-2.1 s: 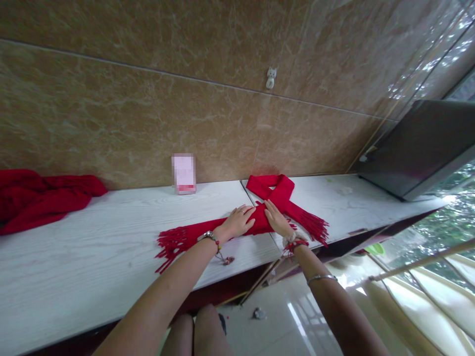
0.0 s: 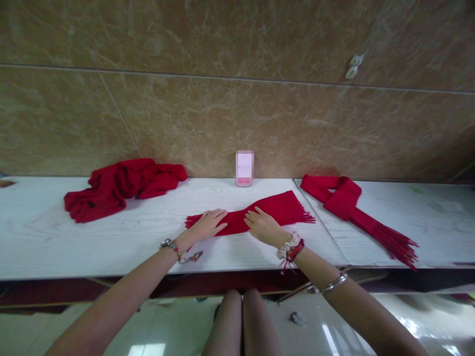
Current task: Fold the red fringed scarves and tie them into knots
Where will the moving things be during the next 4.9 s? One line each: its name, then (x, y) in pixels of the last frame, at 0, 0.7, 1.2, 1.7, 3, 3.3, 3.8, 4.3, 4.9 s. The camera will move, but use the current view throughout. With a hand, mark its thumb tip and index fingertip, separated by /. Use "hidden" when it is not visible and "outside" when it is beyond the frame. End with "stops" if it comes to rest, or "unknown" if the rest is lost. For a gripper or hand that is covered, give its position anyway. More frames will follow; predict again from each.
red fringed scarf: (249, 217) (249, 215) (248, 214) (252, 212) (285, 205) (281, 206) (282, 206) (280, 208) (278, 211)
left hand: (225, 225)/(228, 215) (234, 214)/(234, 216) (237, 212)/(232, 215) (244, 197)/(244, 195) (274, 211)/(283, 202) (273, 215)/(282, 206) (284, 210)/(281, 195) (283, 216)/(282, 201) unknown
right hand: (248, 228)/(244, 223) (237, 228)/(235, 228) (235, 225)/(229, 222) (243, 214)/(237, 210) (303, 203)/(289, 196) (302, 209)/(289, 202) (290, 192)/(288, 185) (291, 196)/(291, 186) (290, 197)/(284, 191)

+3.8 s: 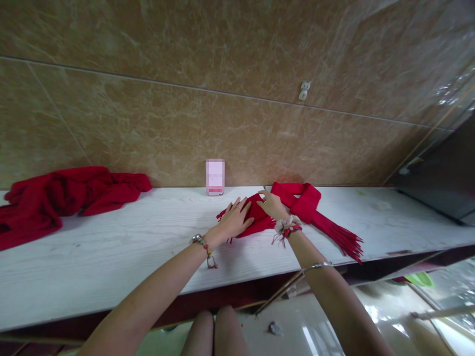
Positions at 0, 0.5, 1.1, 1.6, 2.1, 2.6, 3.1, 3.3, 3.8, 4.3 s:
red fringed scarf: (251, 215) (250, 216) (249, 219) (248, 219) (250, 216) (248, 215) (245, 216) (245, 216) (235, 217) (220, 221)
right hand: (259, 200)/(256, 193) (260, 203)/(260, 194) (259, 205)/(254, 199) (255, 211)/(250, 203) (261, 203)/(257, 196) (273, 211)/(267, 203) (269, 224)/(264, 215) (268, 222)/(262, 211) (263, 225)/(258, 216) (272, 230)/(267, 220)

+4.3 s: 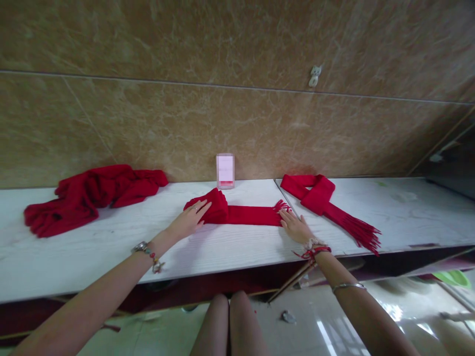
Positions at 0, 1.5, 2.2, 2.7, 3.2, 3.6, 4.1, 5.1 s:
red fringed scarf: (232, 213) (210, 220) (207, 220) (206, 220) (195, 221) (170, 225) (163, 228) (169, 229)
left hand: (203, 219)/(210, 203) (162, 229)/(173, 212) (174, 232)/(180, 225) (177, 231)/(184, 220) (157, 228)/(163, 222) (116, 238)/(123, 232) (108, 238)/(110, 238) (182, 233)/(189, 221)
right hand: (283, 221)/(277, 212) (271, 215)/(269, 206) (263, 217)/(259, 208) (245, 217)/(242, 207) (238, 222)/(233, 213) (251, 224)/(245, 214) (244, 223)/(240, 214) (218, 232)/(215, 220)

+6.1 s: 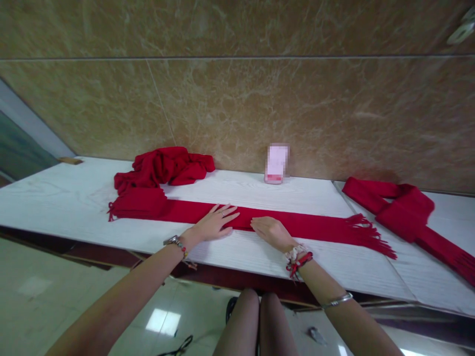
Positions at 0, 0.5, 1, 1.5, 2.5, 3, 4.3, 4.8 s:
red fringed scarf: (215, 214) (216, 214) (216, 215) (206, 214) (212, 214) (217, 216) (200, 214) (193, 214)
left hand: (231, 229)/(240, 216) (231, 233)/(243, 224) (230, 232)/(244, 229) (231, 233)/(245, 229) (261, 227)/(269, 218) (212, 221)/(220, 209) unknown
right hand: (252, 229)/(246, 228) (254, 226)/(248, 225) (262, 225)/(260, 211) (346, 230)/(336, 224) (302, 228)/(296, 215) (276, 224)/(272, 211) (215, 218)/(209, 209) (179, 215)/(172, 209)

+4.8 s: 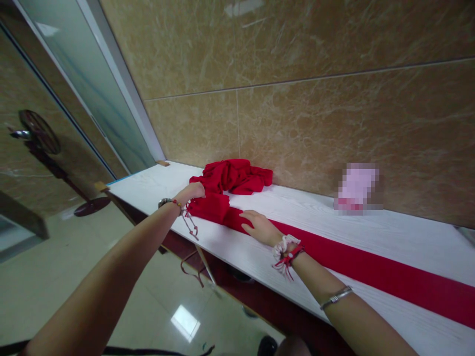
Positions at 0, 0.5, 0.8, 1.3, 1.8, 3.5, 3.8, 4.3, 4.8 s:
red fringed scarf: (252, 225) (252, 225) (252, 224) (244, 216) (264, 220) (300, 230) (300, 240) stops
left hand: (204, 197)/(203, 198) (221, 193)/(225, 185) (240, 191)/(242, 189) (204, 191)/(206, 193) (206, 206)/(211, 205) (266, 203)/(260, 199) (271, 221)/(266, 218) (265, 219)/(265, 217) (425, 303)/(438, 277)
right hand: (242, 224)/(235, 216) (251, 221)/(246, 213) (255, 205)/(257, 201) (245, 212)/(246, 213) (333, 219)/(333, 213) outside outside outside outside

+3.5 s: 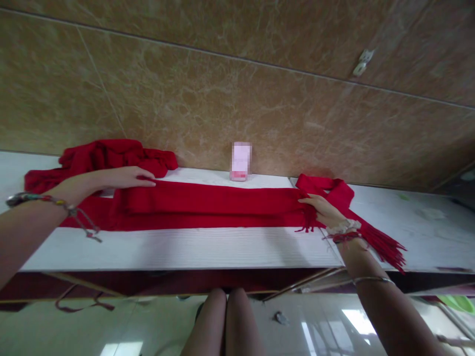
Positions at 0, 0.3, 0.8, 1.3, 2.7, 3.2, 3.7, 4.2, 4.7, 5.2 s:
red fringed scarf: (193, 205) (198, 213) (199, 214) (201, 215) (214, 215) (217, 217) (217, 216) (214, 217) stops
left hand: (160, 187)/(154, 185) (171, 205)/(168, 204) (167, 205)/(168, 203) (268, 225)/(275, 208) (280, 216)/(283, 204) (290, 233)/(297, 224) (282, 208)/(289, 207) (290, 218)/(289, 210) (276, 217)/(280, 209) (272, 213)/(279, 209)
right hand: (295, 203)/(296, 198) (301, 212)/(302, 210) (297, 213)/(298, 210) (304, 207)/(302, 203) unknown

